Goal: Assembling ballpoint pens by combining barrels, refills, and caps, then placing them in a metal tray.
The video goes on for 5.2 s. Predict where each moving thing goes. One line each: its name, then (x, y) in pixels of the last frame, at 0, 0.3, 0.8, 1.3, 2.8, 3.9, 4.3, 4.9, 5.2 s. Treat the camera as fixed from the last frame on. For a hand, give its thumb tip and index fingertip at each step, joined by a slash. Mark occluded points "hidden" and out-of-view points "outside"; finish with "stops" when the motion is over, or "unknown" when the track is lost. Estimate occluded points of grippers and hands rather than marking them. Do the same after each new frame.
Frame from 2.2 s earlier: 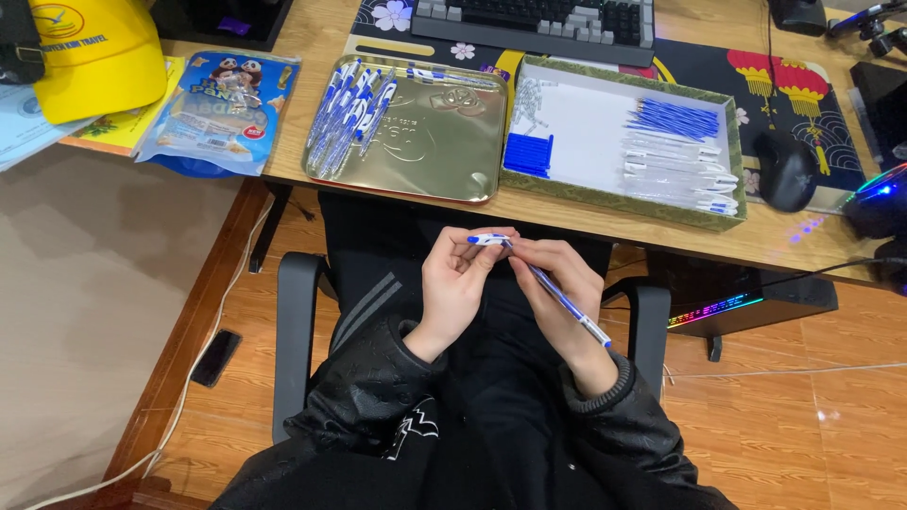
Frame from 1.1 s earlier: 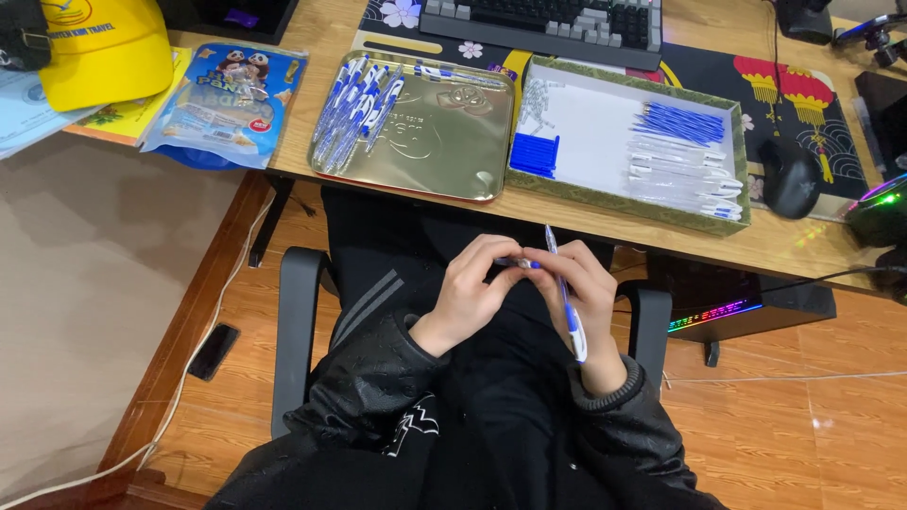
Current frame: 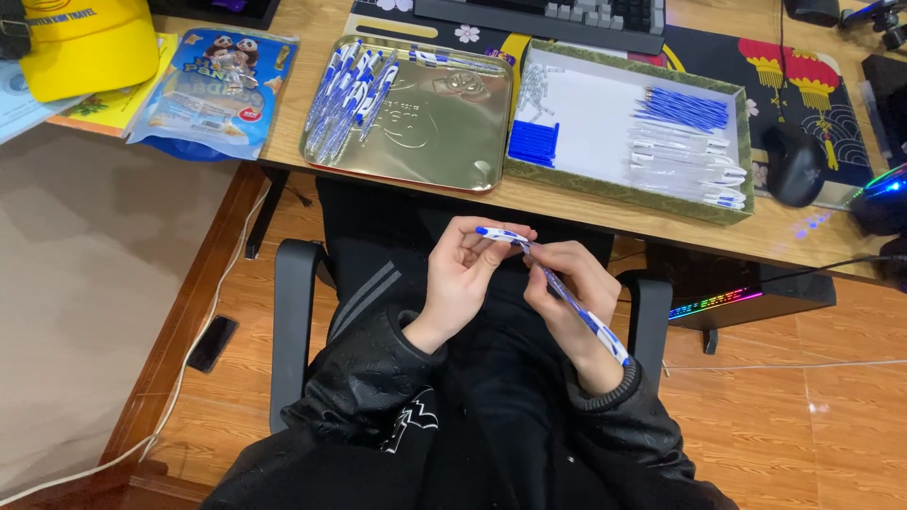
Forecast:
blue and white ballpoint pen: (578, 307) (577, 304) (579, 302) (603, 292) (564, 219) (660, 161) (589, 184) (570, 71) (601, 111)
clear pen barrel with white clip: (507, 237) (509, 238) (530, 249) (536, 255) (512, 259) (652, 52) (551, 137) (558, 62) (590, 68)
blue ink refill: hidden hidden hidden hidden hidden (528, 188) (512, 186) (504, 162) (477, 163)
left hand: (508, 240)/(504, 225) (509, 242)/(506, 227) (529, 256)/(528, 241) (533, 254)/(544, 248) (501, 222)/(504, 207) (497, 221)/(508, 218) (489, 215)/(501, 212) (481, 202)/(489, 209) (476, 200)/(483, 202)
right hand: (530, 260)/(530, 250) (530, 258)/(528, 248) (551, 253)/(543, 233) (574, 246)/(555, 248) (528, 176)/(518, 165) (617, 73)/(608, 78) (516, 147)/(520, 154) (544, 76)/(554, 84) (517, 96)/(502, 94)

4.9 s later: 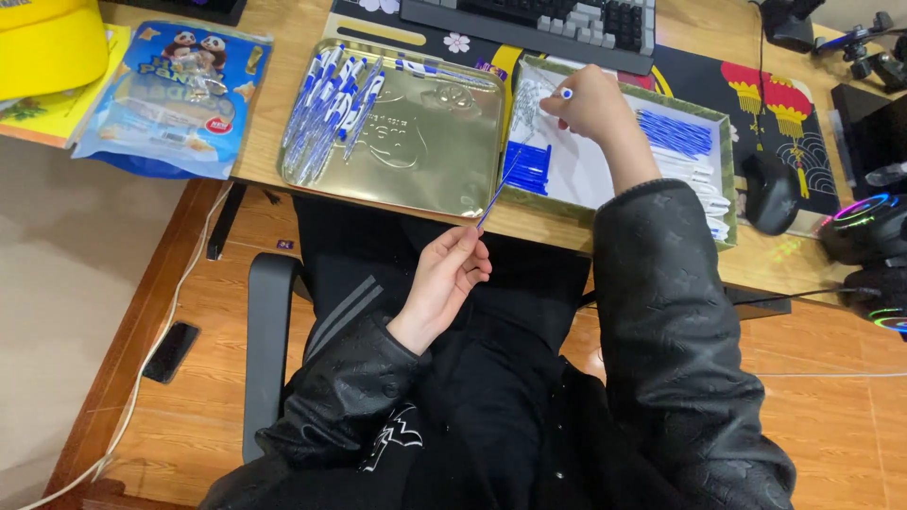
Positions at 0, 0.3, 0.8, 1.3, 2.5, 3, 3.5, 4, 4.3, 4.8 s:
blue and white ballpoint pen: (564, 95) (602, 151) (614, 195) (711, 141) (728, 165) (701, 166) (681, 193) (614, 289) (608, 345) (599, 353)
clear pen barrel with white clip: (553, 85) (585, 93) (638, 105) (691, 118) hidden hidden hidden hidden hidden hidden
blue ink refill: (497, 191) (469, 189) hidden hidden hidden hidden hidden hidden hidden hidden
clear pen barrel with white clip: (363, 111) (363, 111) (363, 111) (363, 111) (363, 111) (363, 111) (407, 107) (571, 297) (564, 337) (548, 316)
left hand: (473, 231)/(481, 238) (467, 228)/(475, 230) (454, 234)/(490, 232) (462, 226)/(486, 241) (402, 158)/(411, 152) (353, 125)/(355, 126) (369, 114)/(374, 121) (518, 293)/(553, 287) (550, 327)/(563, 323) (547, 320)/(552, 331)
right hand: (538, 98)/(547, 106) (518, 131)/(500, 125) (578, 143)/(566, 135) (688, 129)/(688, 123) (709, 149)/(696, 144) (679, 139)/(667, 134) (648, 157)/(641, 147) (584, 227)/(561, 232) (574, 285)/(546, 294) (581, 308)/(541, 304)

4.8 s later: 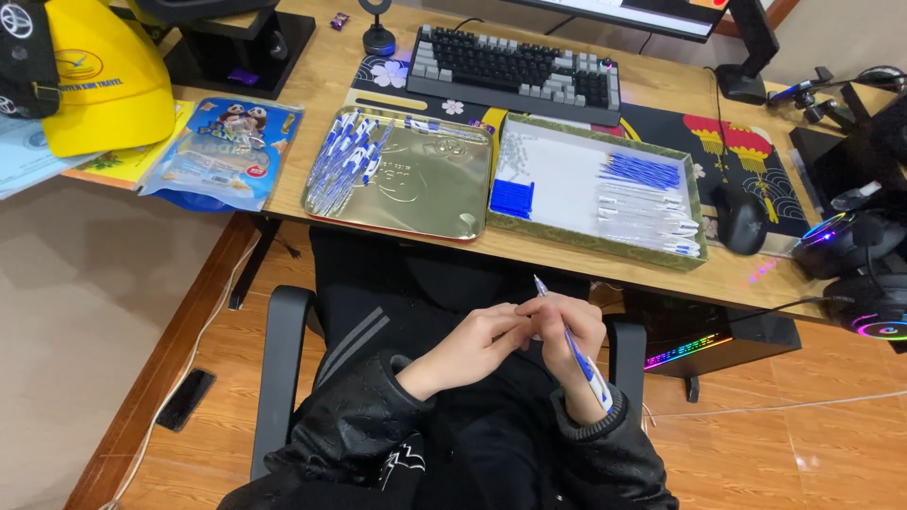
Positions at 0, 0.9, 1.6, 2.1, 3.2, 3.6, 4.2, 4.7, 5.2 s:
blue and white ballpoint pen: (574, 347) (580, 330) (557, 340) (556, 346) (550, 223) (525, 213) (543, 232) (540, 346) (553, 303)
clear pen barrel with white clip: (525, 313) (498, 282) (502, 282) (493, 283) (502, 287) (501, 278) (510, 317) (516, 295) (533, 232)
left hand: (531, 328)/(537, 339) (495, 287)/(489, 272) (495, 291)/(489, 281) (496, 290)/(489, 282) (505, 297)/(502, 293) (503, 291)/(501, 286) (514, 307)/(523, 287) (477, 270)/(483, 271) (486, 276)/(498, 278)
right hand: (553, 305)/(522, 308) (533, 291)/(528, 281) (507, 293)/(505, 287) (524, 290)/(512, 277) (517, 195)/(517, 187) (499, 193)/(499, 183) (511, 199)/(505, 190) (498, 296)/(495, 273) (511, 247)/(514, 244)

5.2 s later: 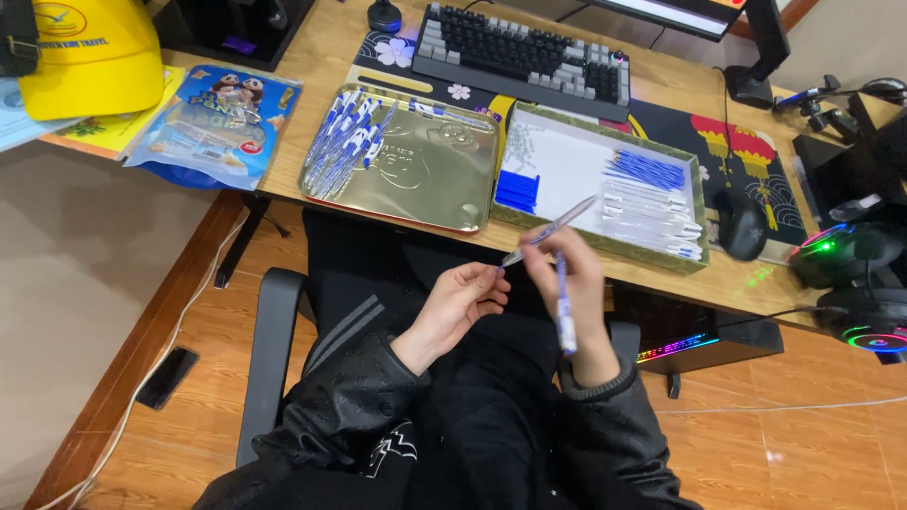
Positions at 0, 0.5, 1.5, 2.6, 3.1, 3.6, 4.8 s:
blue and white ballpoint pen: (563, 302) (654, 263) (561, 110) (666, 183) (685, 215) (697, 199) (618, 327)
clear pen barrel with white clip: (550, 229) (644, 202) (533, 103) (651, 143) (654, 200) hidden hidden
blue ink refill: hidden (517, 234) (499, 211) hidden hidden hidden hidden
left hand: (491, 270)/(503, 272) (484, 261)/(495, 265) (472, 243)/(484, 249) (479, 258)/(501, 267) (473, 246)/(473, 294) (436, 206)/(456, 225) (374, 149)/(381, 129)
right hand: (523, 243)/(526, 240) (607, 198)/(597, 198) (540, 124)/(552, 128) (675, 169)/(662, 158) (661, 214)/(659, 202) (667, 182)/(663, 178) (587, 278)/(572, 276)

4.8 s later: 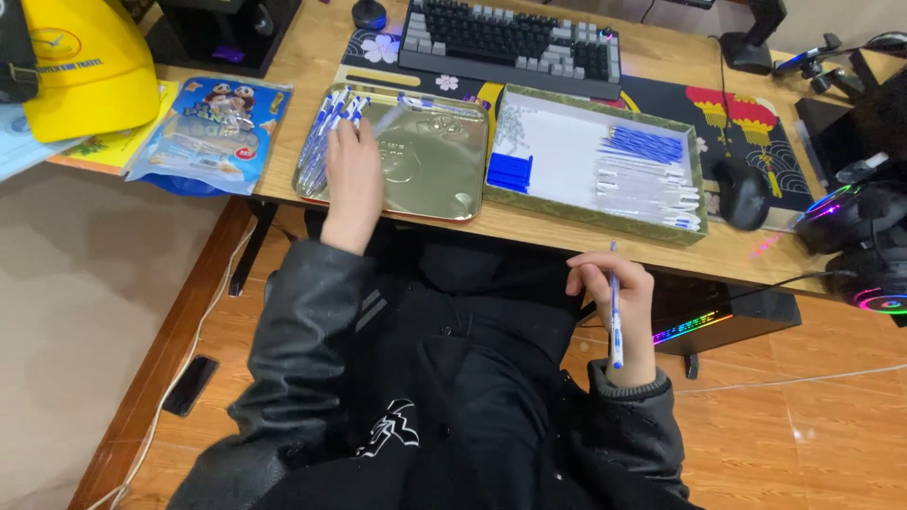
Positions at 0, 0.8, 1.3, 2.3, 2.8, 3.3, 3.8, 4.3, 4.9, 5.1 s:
blue and white ballpoint pen: (615, 312) (562, 323) (561, 322) (555, 319) (524, 308) (552, 206) (566, 222) (580, 271) (708, 131) (635, 152)
clear pen barrel with white clip: (385, 120) (469, 236) (478, 254) (435, 230) (418, 220) (356, 206) (390, 207) (394, 197) (479, 72) (513, 51)
blue pen plunger cap: hidden hidden hidden (498, 258) (482, 245) (523, 176) hidden hidden hidden hidden
blue ink refill: hidden hidden hidden hidden hidden (435, 219) (465, 233) (502, 219) (657, 126) hidden
left hand: (363, 151)/(367, 130) (488, 253)/(490, 234) (508, 264)/(517, 247) (451, 240)/(452, 226) (434, 228)/(436, 215) (376, 211)/(375, 201) (410, 216)/(410, 205) (397, 199)/(398, 190) (504, 96)/(497, 96) (530, 81)/(518, 81)
right hand: (580, 264)/(566, 263) (509, 275)/(510, 261) (513, 274)/(515, 263) (519, 259)/(509, 283) (493, 252)/(490, 256) (517, 181)/(517, 174) (510, 185)/(501, 176) (528, 226)/(533, 232) (670, 107)/(672, 115) (593, 128)/(588, 132)

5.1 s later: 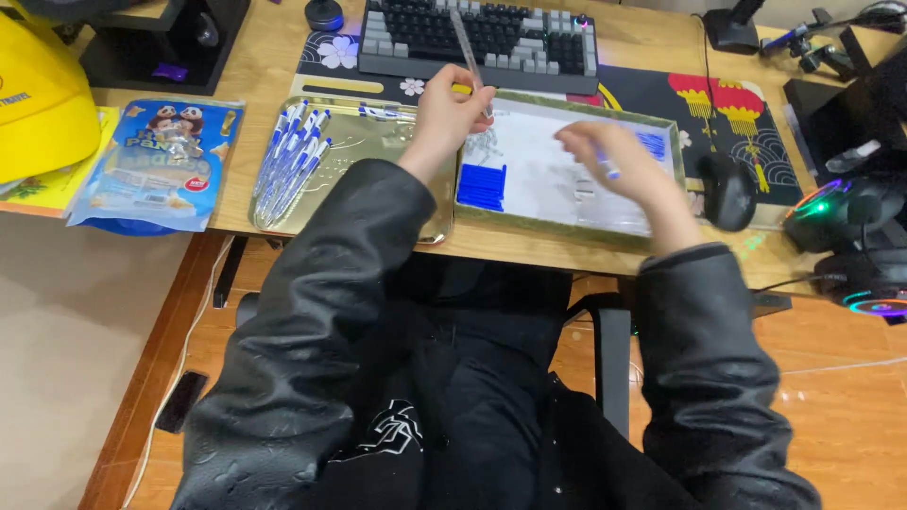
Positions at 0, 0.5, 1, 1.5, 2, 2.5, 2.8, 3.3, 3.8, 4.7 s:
blue and white ballpoint pen: (605, 160) (553, 145) (613, 185) (625, 206) (630, 247) (602, 335) (591, 343) (536, 347) (530, 358) (537, 348)
clear pen barrel with white clip: (469, 60) (482, 54) (582, 131) hidden hidden hidden hidden hidden hidden hidden
clear pen barrel with white clip: hidden hidden hidden hidden (333, 149) (314, 135) (434, 275) (468, 281) (496, 285) (483, 288)
left hand: (491, 89)/(478, 89) (504, 92)/(494, 91) (594, 179)/(604, 171) (339, 109)/(343, 89) (335, 152)/(324, 147) (311, 140)/(335, 144) (432, 268)/(436, 262) (458, 279)/(449, 273) (459, 285)/(452, 283) (465, 294)/(453, 285)
right hand: (560, 138)/(557, 139) (537, 106)/(523, 113) (593, 147)/(592, 144) (659, 203)/(656, 198) (593, 210)/(579, 225) (546, 281)/(513, 290) (543, 282)/(522, 281) (495, 298)/(497, 291) (484, 298)/(485, 295) (492, 301)/(489, 296)

